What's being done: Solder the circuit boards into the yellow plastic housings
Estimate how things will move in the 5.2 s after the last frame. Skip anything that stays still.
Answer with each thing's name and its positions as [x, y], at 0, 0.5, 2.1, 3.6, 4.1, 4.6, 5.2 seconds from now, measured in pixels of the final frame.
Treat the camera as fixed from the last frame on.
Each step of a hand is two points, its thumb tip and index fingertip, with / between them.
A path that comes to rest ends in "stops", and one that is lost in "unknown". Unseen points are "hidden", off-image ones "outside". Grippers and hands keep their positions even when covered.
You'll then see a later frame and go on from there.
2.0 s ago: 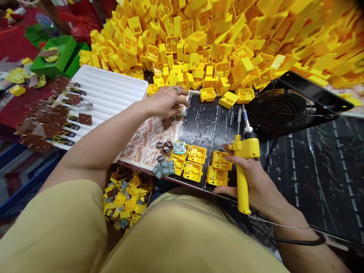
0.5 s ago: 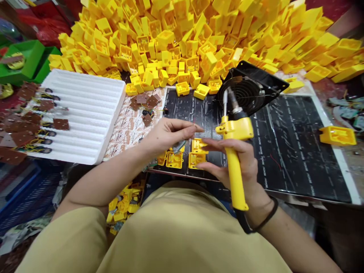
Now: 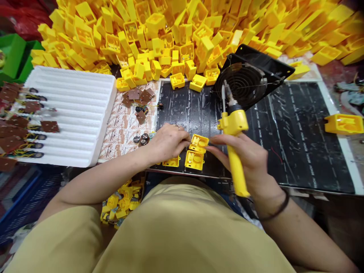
yellow soldering gun: [233, 130] [250, 171] [250, 161] hidden hidden [210, 144] hidden
small green circuit board: hidden hidden hidden hidden [137, 93] [139, 77] [137, 81]
left hand: [187, 142]/[187, 144] [188, 143]/[187, 146] [191, 137]/[190, 139] [181, 122]/[182, 122] [148, 75]/[143, 82] [133, 36]/[140, 47] [155, 63]/[151, 65]
right hand: [208, 151]/[210, 141] [246, 185]/[254, 166] [252, 175]/[255, 156] unknown

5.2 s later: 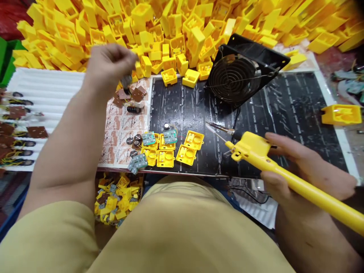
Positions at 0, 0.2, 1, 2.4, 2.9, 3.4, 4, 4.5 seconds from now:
yellow soldering gun: hidden hidden [229, 159] hidden [250, 160] [236, 190] [220, 188] [236, 182]
small green circuit board: [126, 80] [139, 101] [153, 120] stops
left hand: [142, 60]/[138, 63] [178, 116]/[175, 112] [185, 135]/[182, 137] [158, 102]/[155, 98] [165, 129]/[164, 131] [174, 153]/[172, 156] stops

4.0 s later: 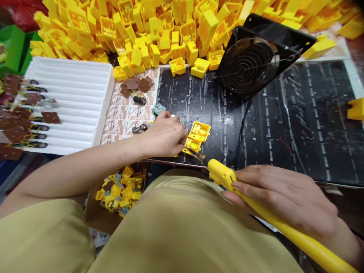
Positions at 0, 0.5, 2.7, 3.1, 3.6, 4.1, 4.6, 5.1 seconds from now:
yellow soldering gun: [225, 177] [243, 171] [244, 133] [215, 87] [198, 52] [184, 55] [186, 65] [195, 71]
yellow plastic housing: [200, 67] [200, 67] [200, 67] [200, 67] [195, 70] [182, 87] [181, 96] [179, 107]
yellow plastic housing: [215, 59] [215, 59] [215, 59] [215, 59] [215, 59] [209, 67] [201, 76] hidden
small green circuit board: [158, 109] [158, 109] [158, 109] [162, 111] [149, 118] [146, 126] [154, 127] [157, 129]
left hand: [181, 141]/[176, 147] [181, 141]/[176, 147] [141, 102]/[143, 105] [159, 117]/[167, 117] [151, 118]/[160, 119] [142, 124]/[147, 132] [159, 116]/[163, 118] [160, 119]/[167, 120]
right hand: [232, 190]/[239, 192] [253, 188]/[252, 180] [227, 151]/[218, 139] [198, 118]/[194, 104] [191, 69]/[190, 70] [176, 92]/[175, 77] [178, 96]/[178, 87] [189, 99]/[182, 93]

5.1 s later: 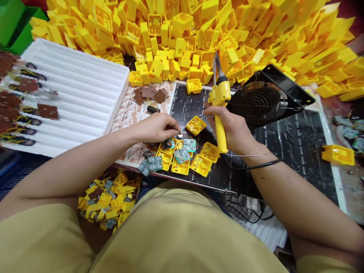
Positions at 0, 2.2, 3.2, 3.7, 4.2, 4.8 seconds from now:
yellow soldering gun: [220, 99] [276, 166] [229, 163] [252, 161] [259, 153] [253, 158]
yellow plastic housing: [196, 126] [200, 138] stops
left hand: [175, 134]/[179, 134] [188, 138]/[187, 138] [188, 139]/[188, 138] [189, 139]/[188, 138] [189, 139]/[187, 136] [189, 133]/[187, 132]
right hand: [207, 121]/[201, 114] [273, 174]/[296, 152] [231, 175]/[239, 176] [250, 174]/[254, 175] [253, 164]/[281, 147] [254, 166]/[270, 152]

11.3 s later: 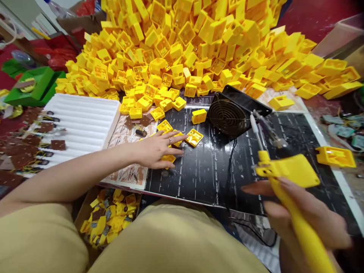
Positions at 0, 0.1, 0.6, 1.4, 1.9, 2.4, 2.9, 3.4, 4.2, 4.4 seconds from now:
yellow soldering gun: hidden [252, 159] [198, 132] [198, 130] [201, 134] [197, 135] [202, 139] [183, 115] [156, 124] [157, 120]
yellow plastic housing: [168, 159] [165, 162] [167, 165] [166, 178] stops
yellow plastic housing: [195, 137] [195, 137] [192, 150] [184, 182] stops
yellow plastic housing: [177, 138] [176, 140] [173, 141] [173, 141] [192, 154] [191, 155] [192, 156] [188, 166] stops
yellow plastic housing: hidden hidden [162, 146] [163, 145] [178, 152] [170, 154] [171, 157] [175, 161] stops
yellow plastic housing: [165, 127] [165, 127] [165, 127] [165, 127] [165, 127] [165, 127] [165, 127] [165, 127] [157, 143] [154, 152]
yellow plastic housing: hidden hidden [143, 144] [143, 144] [143, 144] [143, 144] [143, 144] [142, 144] [125, 181] [120, 182]
left hand: [171, 160]/[179, 151] [167, 159]/[174, 151] [164, 174]/[167, 157] [163, 159]/[161, 149] [177, 160]/[184, 141] [169, 160]/[173, 143] [174, 149]/[163, 150] [156, 144]/[152, 128] [151, 185]/[144, 162] [144, 180]/[143, 164]

